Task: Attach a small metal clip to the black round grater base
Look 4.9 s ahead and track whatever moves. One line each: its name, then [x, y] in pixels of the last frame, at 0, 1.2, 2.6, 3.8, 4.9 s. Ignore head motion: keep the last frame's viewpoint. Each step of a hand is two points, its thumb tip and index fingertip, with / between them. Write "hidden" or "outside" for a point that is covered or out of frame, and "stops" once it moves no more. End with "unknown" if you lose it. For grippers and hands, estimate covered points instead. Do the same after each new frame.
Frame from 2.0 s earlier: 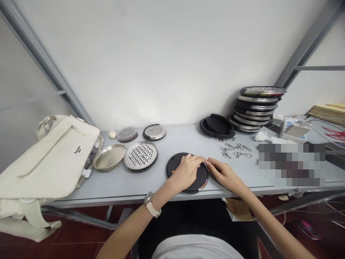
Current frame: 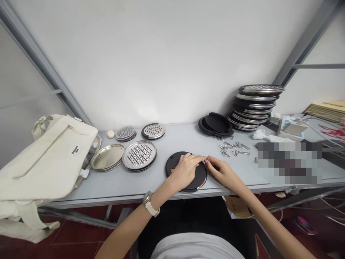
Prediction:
left hand: [196, 163]/[210, 157] [197, 163]/[207, 158] [197, 163]/[203, 159] stops

